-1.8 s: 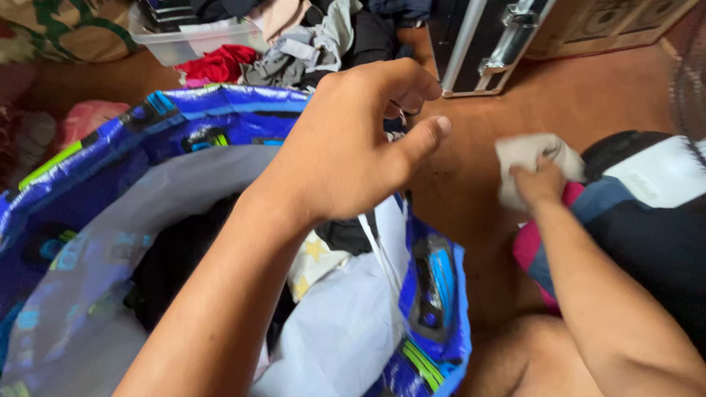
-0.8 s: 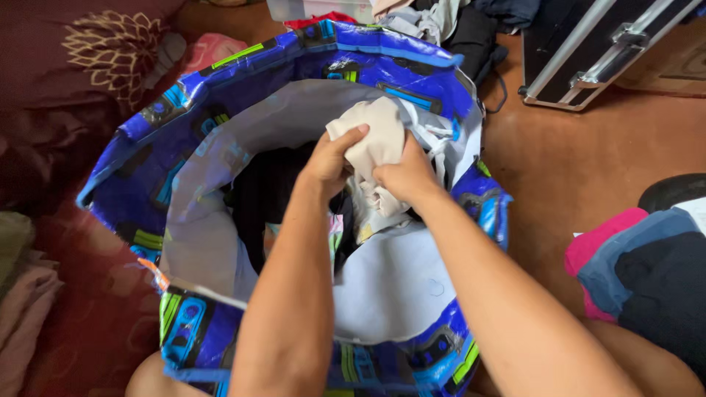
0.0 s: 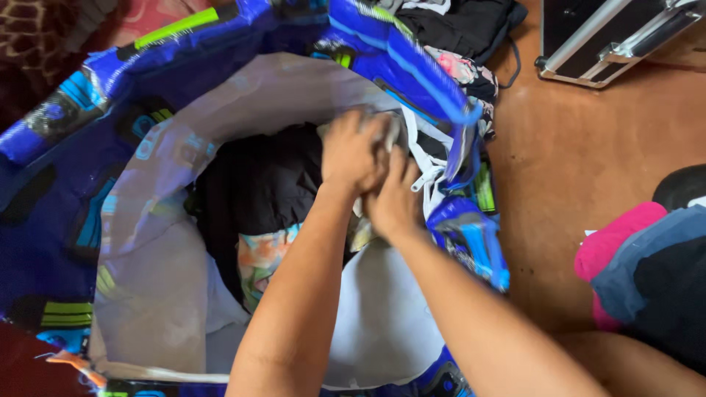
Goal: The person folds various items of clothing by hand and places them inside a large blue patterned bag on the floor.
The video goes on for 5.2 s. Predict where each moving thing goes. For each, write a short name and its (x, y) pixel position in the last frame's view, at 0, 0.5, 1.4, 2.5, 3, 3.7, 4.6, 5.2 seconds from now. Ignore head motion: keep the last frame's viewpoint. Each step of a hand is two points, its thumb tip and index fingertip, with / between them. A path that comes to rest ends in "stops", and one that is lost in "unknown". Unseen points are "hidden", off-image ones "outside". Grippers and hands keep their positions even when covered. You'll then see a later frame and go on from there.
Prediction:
large blue patterned bag: (243, 210) (243, 210) (317, 349) outside stops
cream garment: (375, 138) (355, 150) (395, 272) stops
left hand: (377, 149)/(380, 120) (383, 162)/(382, 135) outside (380, 322)/(317, 223) (316, 313)/(288, 277) (308, 322)/(281, 282) (310, 334)/(282, 291) (306, 333)/(279, 290)
right hand: (371, 196)/(403, 157) (356, 213)/(383, 176) (574, 229)/(613, 171) (408, 291)/(454, 162) (417, 317)/(451, 223) (412, 306)/(441, 212) (411, 305)/(438, 209) (411, 304)/(435, 208)

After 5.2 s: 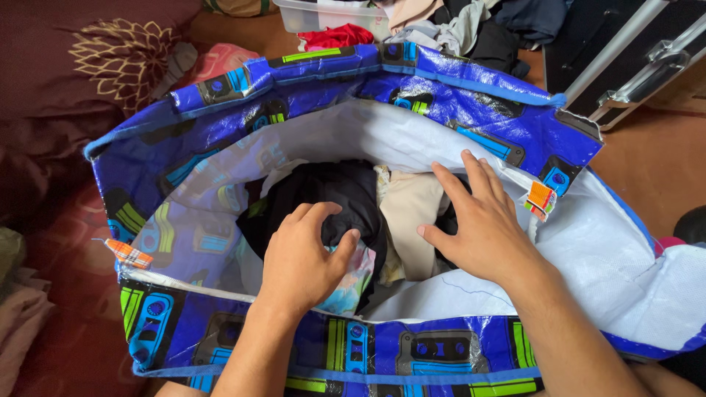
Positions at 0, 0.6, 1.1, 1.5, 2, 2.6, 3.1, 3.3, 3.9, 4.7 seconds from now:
navy garment: hidden hidden outside outside outside outside (332, 208) (354, 212) (364, 215) (384, 236)
left hand: (353, 233)/(336, 210) (361, 232)/(343, 208) outside outside outside (590, 69)/(560, 36) (308, 191)/(341, 188) (289, 193)/(330, 178) (340, 212)/(346, 188) (351, 214)/(327, 199)
right hand: (422, 231)/(436, 164) (422, 232)/(435, 162) outside outside outside (556, 154)/outside (377, 180)/(353, 177) (397, 180)/(364, 187) (419, 195)/(434, 172) (427, 210)/(419, 191)

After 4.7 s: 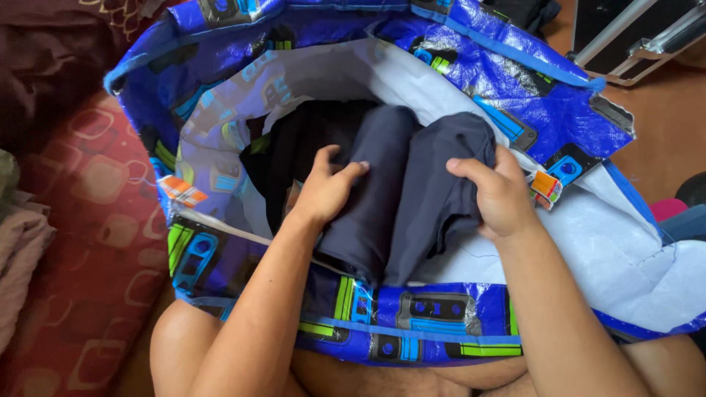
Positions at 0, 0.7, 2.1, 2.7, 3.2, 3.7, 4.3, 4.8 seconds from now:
large blue patterned bag: (381, 187) (381, 187) (381, 187) (398, 192) (397, 183) stops
navy garment: (403, 193) (409, 193) (375, 166) (467, 229) (492, 207) (501, 212) stops
left hand: (366, 167)/(338, 149) (362, 140)/(353, 137) (375, 162)/(371, 134) (484, 193)/(479, 190) (483, 173)/(465, 154) (448, 213)/(441, 173) (380, 154)/(365, 111) (386, 156)/(370, 123)
right hand: (452, 168)/(445, 146) (460, 136)/(445, 111) (382, 172)/(389, 128) (525, 332)/(500, 301) (483, 209)/(484, 208) (462, 182)/(483, 159) (416, 146)/(437, 115) (432, 158)/(439, 137)

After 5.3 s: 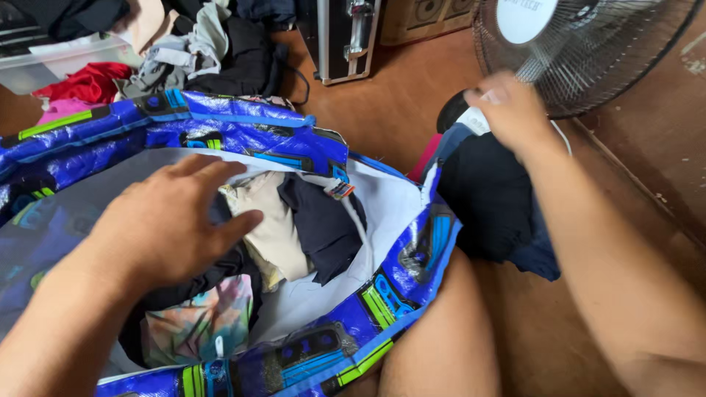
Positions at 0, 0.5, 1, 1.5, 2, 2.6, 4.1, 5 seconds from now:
large black garment: (488, 198) (486, 191) (528, 150) (313, 101) (148, 228) (252, 243) (236, 234) (278, 222)
left hand: (257, 219)/(239, 163) (265, 243)/(250, 181) (210, 242)/(194, 185) (17, 183)/(47, 82) (79, 216)/(138, 205) (202, 231)/(212, 241) (283, 242)/(228, 207) (289, 259)/(251, 219)
right hand: (470, 97)/(485, 87) (485, 177)/(516, 191) (533, 150)/(549, 144) (369, 80)/(370, 41) (182, 207)/(161, 181) (242, 245)/(251, 228) (226, 192)/(250, 166) (305, 180)/(316, 179)

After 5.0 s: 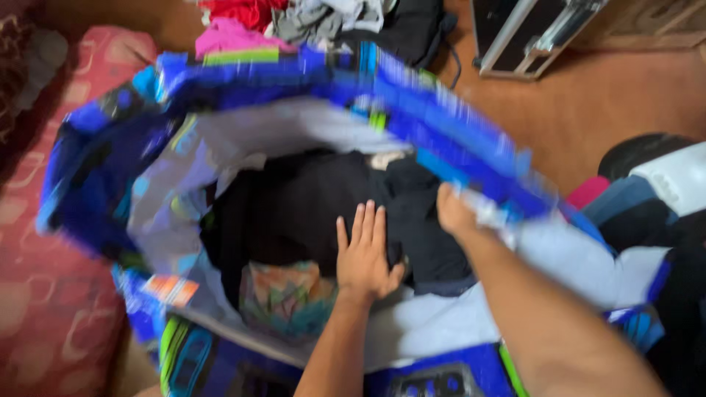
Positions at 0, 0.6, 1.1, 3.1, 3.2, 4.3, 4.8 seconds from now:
large blue patterned bag: (342, 232) (343, 280) (343, 280) (343, 280) (343, 280) (334, 244) (340, 267)
slate blue garment: hidden hidden hidden (510, 155) (322, 154) hidden hidden
left hand: (400, 264)/(377, 207) (416, 268)/(386, 233) (395, 229)/(368, 181) (301, 226)/(282, 180) (278, 330)/(249, 270) outside (290, 224)/(243, 196)
right hand: (439, 181)/(447, 182) (424, 222)/(440, 222) (380, 201)/(375, 164) (444, 168)/(483, 81) (361, 180)/(380, 100) (163, 305)/(185, 267) (325, 218)/(320, 178)

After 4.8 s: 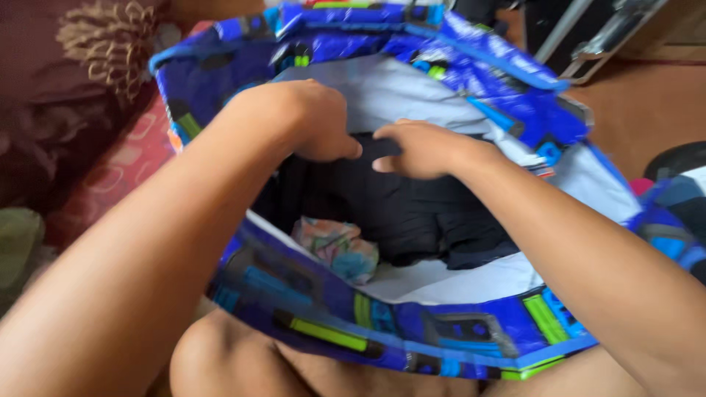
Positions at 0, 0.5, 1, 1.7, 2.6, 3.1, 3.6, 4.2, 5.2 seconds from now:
large blue patterned bag: (403, 193) (403, 193) (403, 193) (403, 193) (403, 193) (403, 193) (403, 193) (400, 216) (396, 216)
small black garment: hidden outside outside outside outside outside (638, 127) (395, 184) (306, 268)
left hand: (358, 156)/(322, 137) (363, 174)/(346, 142) (352, 185)/(338, 160) (556, 106)/(543, 71) outside (703, 159)/(679, 101) outside (363, 326)/(353, 324) (198, 325)/(204, 302)
right hand: (379, 171)/(376, 141) (401, 178)/(416, 137) (368, 187)/(380, 150) (624, 99)/(682, 24) outside outside outside (406, 175)/(379, 146) (286, 297)/(268, 266)

